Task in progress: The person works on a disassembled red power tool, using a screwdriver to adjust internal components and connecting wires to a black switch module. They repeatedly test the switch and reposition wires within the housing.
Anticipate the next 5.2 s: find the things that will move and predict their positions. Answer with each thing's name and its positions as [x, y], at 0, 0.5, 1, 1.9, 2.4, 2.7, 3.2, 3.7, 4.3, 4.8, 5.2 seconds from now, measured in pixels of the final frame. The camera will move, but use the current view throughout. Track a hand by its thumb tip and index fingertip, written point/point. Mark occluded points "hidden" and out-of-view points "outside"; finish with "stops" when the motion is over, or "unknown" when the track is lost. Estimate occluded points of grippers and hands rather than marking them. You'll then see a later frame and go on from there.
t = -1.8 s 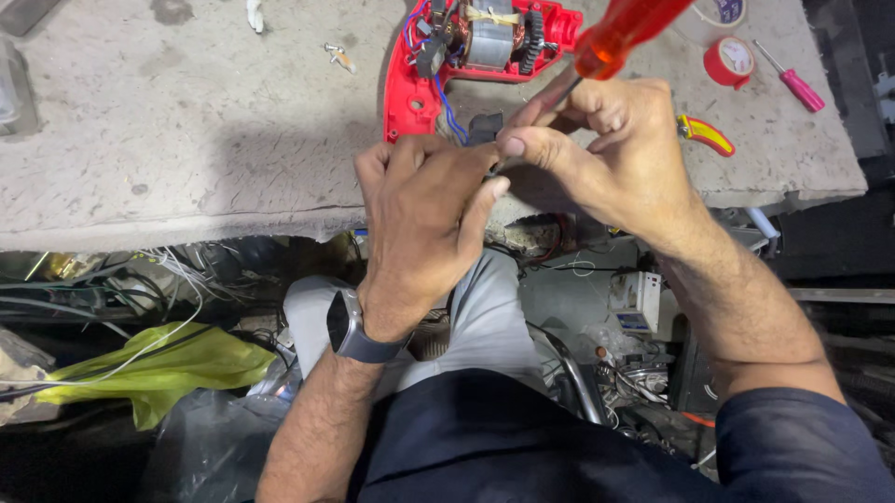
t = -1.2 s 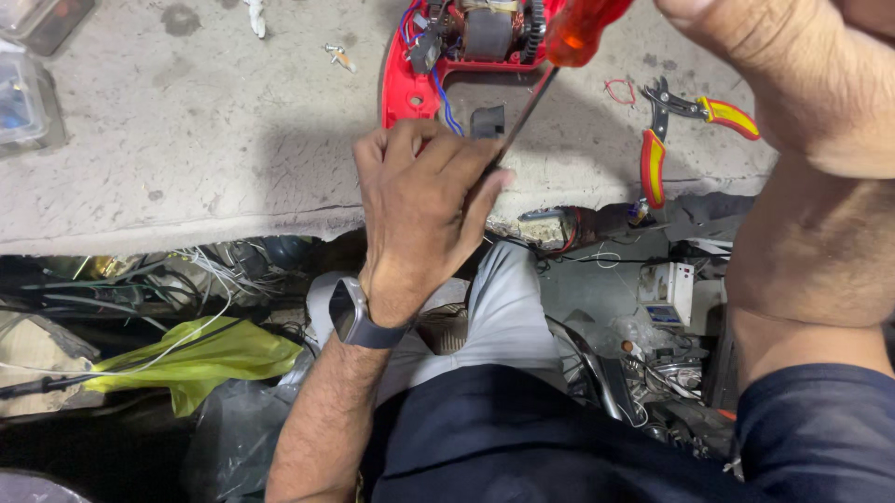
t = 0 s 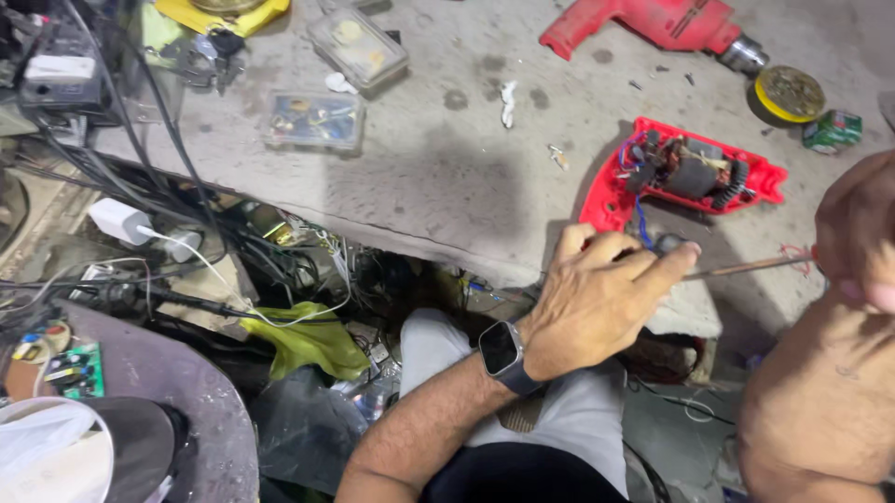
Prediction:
red-handled screwdriver: [790, 260] [838, 261] outside [831, 204] stops
black trigger switch module: [670, 249] [678, 219] [694, 246] [682, 243] [673, 243] [676, 249] [664, 255] [674, 203] [662, 203] [678, 177] [671, 180]
open red drill housing with motor: [657, 175] [657, 175] [657, 175] [657, 175] [657, 175] [657, 175] [657, 175] [671, 156] [655, 155] [659, 146] [659, 146]
left hand: [658, 293]/[694, 249] [677, 265]/[694, 220] [688, 291]/[695, 245] [673, 284]/[680, 270] [667, 279]/[673, 269] [649, 273]/[655, 264] [647, 236]/[642, 227] [629, 141]/[611, 141] [630, 161]/[613, 146] [621, 161]/[643, 153] [626, 177]/[641, 161]

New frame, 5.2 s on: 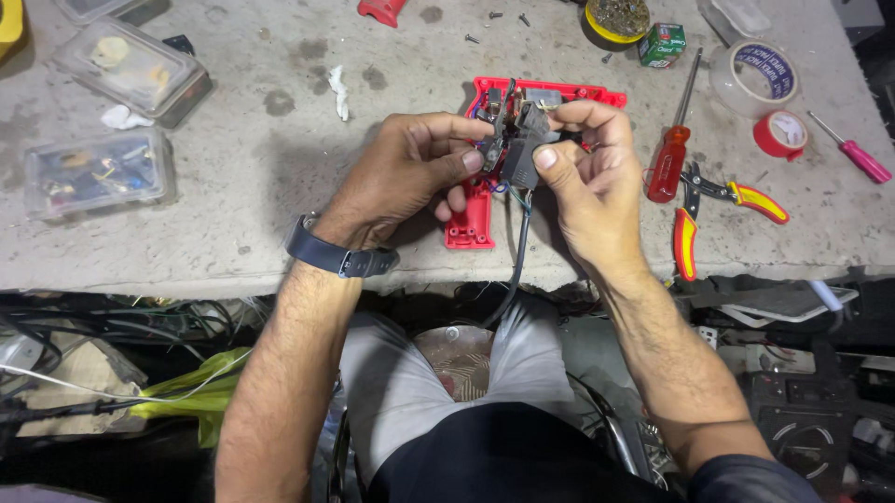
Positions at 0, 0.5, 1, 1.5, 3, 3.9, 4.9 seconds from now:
black trigger switch module: [523, 151] [521, 147] [518, 145] [512, 147] [447, 132] [458, 135] [441, 129]
left hand: [479, 159]/[493, 136] [486, 157]/[495, 135] [490, 161]/[498, 135] [480, 158]/[495, 134] [439, 151]/[442, 134] [449, 166]/[444, 136] [430, 161]/[440, 126]
right hand: [537, 153]/[559, 115] [537, 151]/[562, 115] [528, 151]/[559, 116] [524, 154]/[549, 134] [516, 148]/[511, 142] [518, 154]/[517, 128] [482, 111]/[489, 96]

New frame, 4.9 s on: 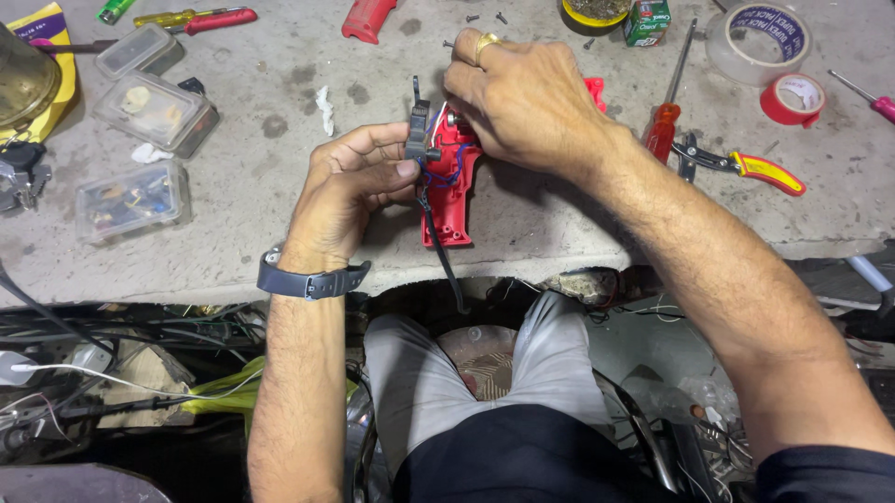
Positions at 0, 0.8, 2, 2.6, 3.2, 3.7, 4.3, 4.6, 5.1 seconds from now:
black trigger switch module: [417, 136] [427, 137] [433, 133] [434, 137] [434, 142] [444, 150] [458, 153] [456, 148] [451, 136]
left hand: [408, 168]/[417, 133] [423, 174]/[422, 135] [436, 175]/[429, 137] [435, 175]/[428, 137] [429, 176]/[426, 141] [456, 179]/[429, 145] [476, 174]/[436, 155] [473, 176]/[431, 163] [470, 164]/[428, 154]
right hand: [457, 114]/[462, 99] [453, 103]/[456, 59] [481, 136]/[467, 87] [441, 89]/[432, 63] [492, 177]/[467, 165] [503, 185]/[485, 167] [518, 191]/[498, 159] [518, 186]/[494, 149] [516, 149]/[489, 119]

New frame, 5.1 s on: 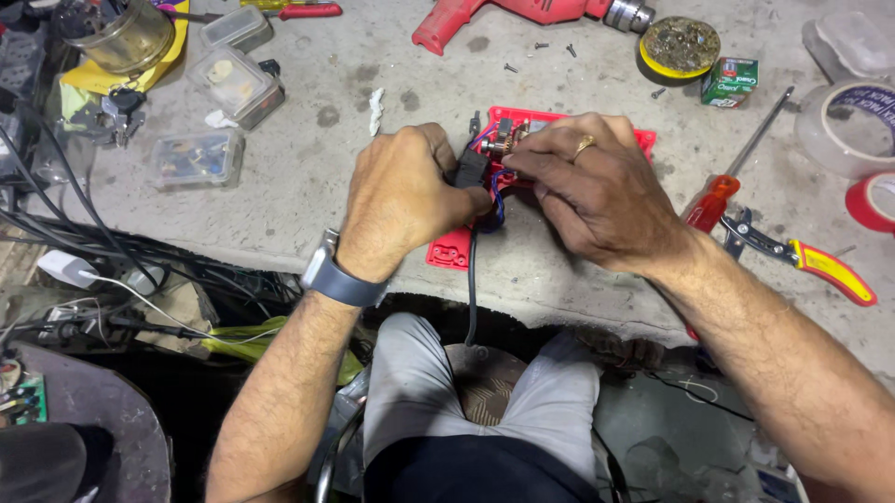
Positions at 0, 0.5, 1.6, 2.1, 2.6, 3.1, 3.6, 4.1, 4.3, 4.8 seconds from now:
black trigger switch module: [471, 168] [474, 167] [459, 174] [465, 181] [465, 184] [461, 186] stops
left hand: [484, 199]/[445, 180] [476, 194]/[452, 173] [472, 204]/[448, 180] [479, 200]/[447, 175] [486, 207]/[446, 166] [476, 205]/[447, 172] [470, 209]/[450, 172] [462, 214]/[444, 185] [455, 210]/[439, 184] [457, 211]/[436, 200]
right hand: [535, 195]/[509, 160] [515, 121]/[502, 107] [512, 132]/[497, 121] [504, 132]/[487, 123] [492, 143]/[488, 133] [488, 144]/[491, 136] [483, 125]/[487, 106] [525, 168]/[536, 152] [508, 186]/[521, 165] [497, 213]/[505, 210]

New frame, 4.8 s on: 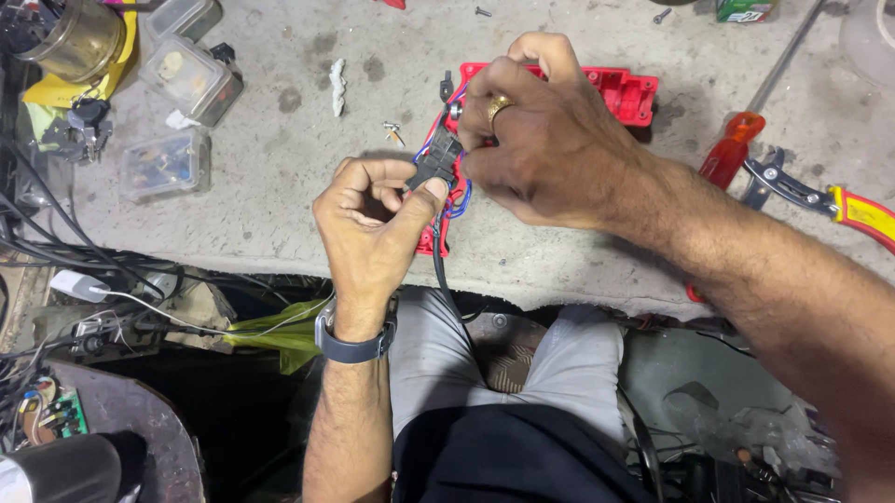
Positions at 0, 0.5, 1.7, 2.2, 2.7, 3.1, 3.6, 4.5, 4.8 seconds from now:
black trigger switch module: [436, 161] [440, 159] [441, 154] [445, 156] [475, 187] [466, 195] [506, 191] [506, 196] [585, 210]
open red drill housing with motor: [467, 115] [467, 115] [467, 115] [467, 115] [467, 115] [482, 139] [452, 158] [507, 130] [509, 178]
left hand: [439, 185]/[416, 175] [443, 182]/[416, 178] [461, 175]/[411, 191] [467, 176]/[415, 188] [504, 204]/[438, 180] [478, 221]/[407, 176] [470, 264]/[384, 189] [469, 209]/[460, 49] [505, 256]/[460, 143]
right hand: [482, 182]/[490, 178] [476, 186]/[487, 182] [507, 176]/[521, 168] [508, 181]/[505, 165] [504, 160]/[504, 128] [464, 234]/[483, 201] [482, 221]/[524, 191] [490, 211]/[522, 195] [577, 239]/[605, 195]

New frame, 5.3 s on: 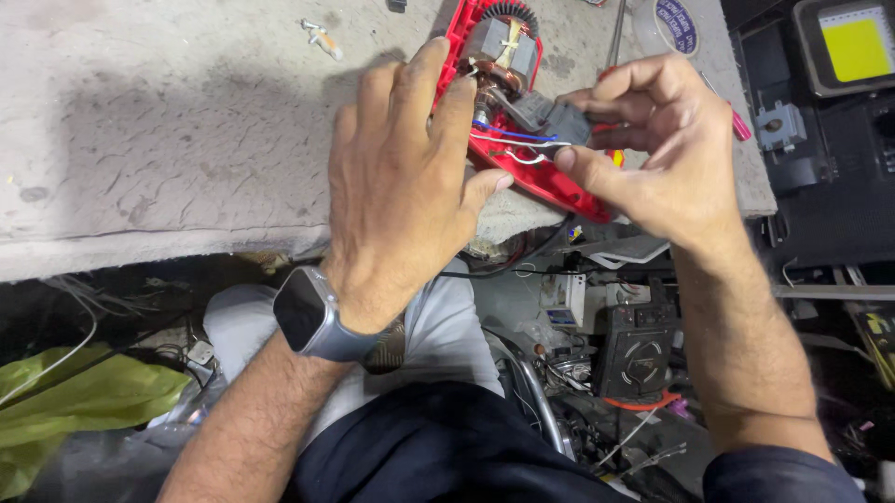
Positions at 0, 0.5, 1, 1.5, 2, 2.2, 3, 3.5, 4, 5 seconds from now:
black trigger switch module: [557, 122] [551, 122] [539, 145] [552, 152] [554, 154] [554, 151] [549, 149] [543, 167] [534, 167] [536, 159]
left hand: [500, 184]/[464, 85] [588, 278]/[578, 244] [562, 283]/[566, 267] [520, 203]/[516, 173] [503, 196]/[506, 186] [501, 216]/[500, 209] [511, 175]/[498, 160] [500, 172]/[488, 167] [486, 180]/[500, 118] [472, 168]/[498, 139]
right hand: [572, 153]/[608, 95] [564, 148]/[596, 80] [552, 176]/[576, 121] [564, 168]/[570, 130] [566, 180]/[580, 134] [570, 172]/[592, 128] [565, 172]/[590, 135] [545, 206]/[584, 161] [541, 209]/[593, 155] [539, 192]/[562, 161]

